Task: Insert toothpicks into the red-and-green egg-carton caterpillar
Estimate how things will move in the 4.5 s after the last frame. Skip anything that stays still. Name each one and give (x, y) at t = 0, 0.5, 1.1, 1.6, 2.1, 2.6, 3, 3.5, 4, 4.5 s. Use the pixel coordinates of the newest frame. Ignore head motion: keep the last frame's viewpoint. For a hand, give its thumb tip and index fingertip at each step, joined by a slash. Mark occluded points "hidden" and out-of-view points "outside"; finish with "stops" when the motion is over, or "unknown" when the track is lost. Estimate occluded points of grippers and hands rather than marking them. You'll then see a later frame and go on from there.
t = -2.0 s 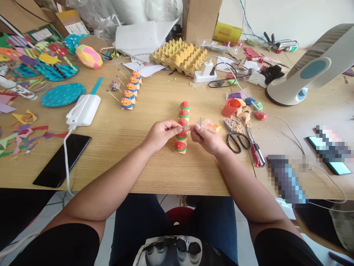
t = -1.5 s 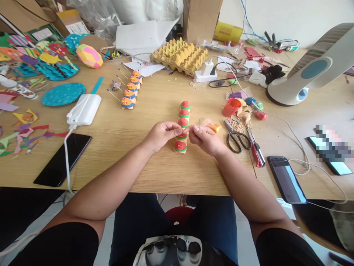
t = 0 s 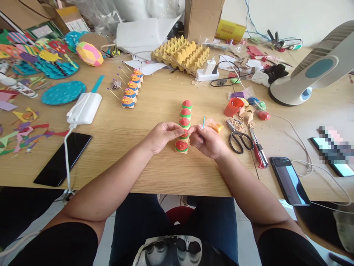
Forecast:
thin blue stick tool: (204, 122) (203, 133) (204, 134) (197, 137) (232, 114) (225, 119) (221, 122) (216, 125) (213, 126) (200, 138)
small plastic bag of orange clay: (215, 126) (215, 126) (215, 126) (215, 126) (215, 126) (215, 126) (215, 126) (210, 122) (205, 120) (194, 127)
left hand: (186, 129)/(184, 134) (188, 131)/(186, 133) (186, 127)/(186, 129) (186, 126)/(188, 131) (170, 115)/(173, 112) (171, 117)/(174, 113) (172, 118)/(176, 115) (173, 119)/(177, 115) (183, 126)/(186, 122) (185, 128)/(186, 131)
right hand: (198, 124)/(189, 134) (185, 134)/(186, 134) (189, 130)/(187, 133) (189, 131)/(185, 134) (225, 108)/(222, 118) (243, 124)/(244, 126) (211, 125)/(218, 119) (208, 126)/(211, 125) (199, 125)/(204, 118) (191, 136)/(192, 124)

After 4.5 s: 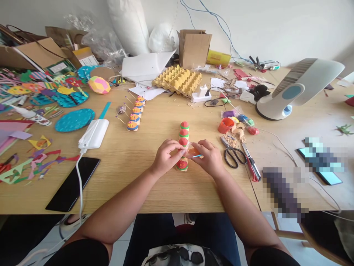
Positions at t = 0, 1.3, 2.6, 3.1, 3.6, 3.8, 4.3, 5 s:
thin blue stick tool: (197, 156) (197, 160) (198, 163) (196, 165) (200, 164) (198, 165) (201, 162) (206, 156)
left hand: (184, 149)/(185, 151) (184, 149)/(184, 156) (185, 156)/(184, 157) (185, 150)/(180, 155) (184, 152)/(186, 150) (185, 152)/(185, 153) (188, 157)/(190, 151) (188, 161)/(187, 155)
right hand: (189, 155)/(190, 144) (189, 156)/(188, 147) (189, 158)/(187, 149) (189, 157)/(186, 150) (189, 157)/(189, 148) (189, 157)/(187, 149) (190, 157)/(189, 146) (190, 159)/(191, 151)

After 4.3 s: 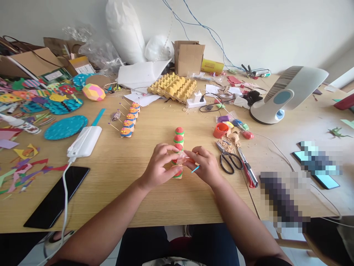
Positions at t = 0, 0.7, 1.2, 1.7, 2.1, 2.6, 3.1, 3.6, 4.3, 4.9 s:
thin blue stick tool: (195, 168) (200, 162) (194, 168) (191, 169) (203, 160) (198, 162) (197, 164) (204, 151) (198, 162) (193, 160)
small plastic bag of orange clay: (185, 160) (187, 161) (186, 162) (186, 163) (197, 152) (192, 155) (189, 160) (201, 159) hidden hidden
small piece of orange clay: hidden hidden hidden hidden hidden hidden hidden (175, 144) (188, 156) (183, 161)
left hand: (181, 164)/(183, 157) (180, 168)/(180, 161) (180, 161)/(183, 158) (179, 161)/(180, 163) (166, 149)/(168, 149) (177, 159)/(175, 144) (180, 160)/(175, 144) (170, 153)/(174, 145) (160, 151)/(186, 154) (180, 161)/(183, 154)
right hand: (184, 163)/(183, 151) (183, 166)/(184, 158) (184, 165)/(183, 156) (182, 166)/(183, 160) (191, 155)/(194, 151) (188, 158)/(188, 151) (183, 165)/(184, 158) (197, 151)/(198, 155) (187, 157)/(184, 153) (184, 157)/(185, 164)

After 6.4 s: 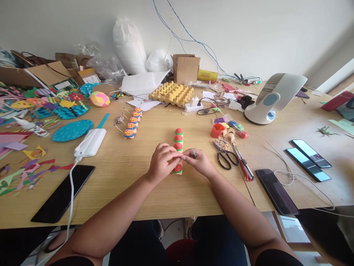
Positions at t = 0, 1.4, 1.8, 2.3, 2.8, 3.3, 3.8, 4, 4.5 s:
thin blue stick tool: (194, 154) (193, 155) (198, 153) (188, 168) (185, 169) (186, 166) (191, 163) (190, 163) (196, 157)
left hand: (180, 156)/(183, 155) (181, 157)/(183, 154) (175, 152)/(178, 147) (165, 150)/(168, 143) (165, 151)/(167, 145) (168, 151)/(170, 146) (168, 151)/(170, 145) (167, 151)/(170, 146) (163, 148)/(164, 143)
right hand: (180, 157)/(180, 159) (180, 156)/(183, 162) (188, 150)/(190, 157) (183, 161)/(182, 166) (182, 163)/(181, 168) (181, 161)/(182, 164) (186, 157)/(186, 160) (186, 156)/(185, 160) (190, 150)/(188, 158)

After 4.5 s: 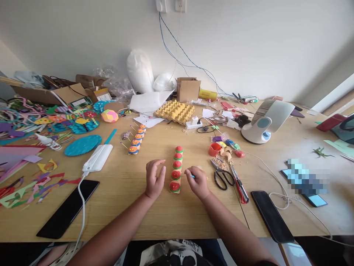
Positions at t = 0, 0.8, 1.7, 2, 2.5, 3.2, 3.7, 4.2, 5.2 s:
left hand: (162, 167)/(163, 162) (174, 171)/(177, 165) (178, 173)/(180, 171) (178, 173)/(179, 171) (177, 173)/(180, 172) (177, 173)/(179, 172) (178, 174)/(180, 170) (178, 174)/(181, 172) (179, 174)/(180, 173)
right hand: (187, 170)/(185, 176) (182, 169)/(181, 173) (180, 172)/(180, 180) (179, 172)/(178, 175) (179, 174)/(178, 175) (180, 172)/(180, 174) (180, 172)/(180, 176) (180, 172)/(180, 176) (179, 171)/(182, 180)

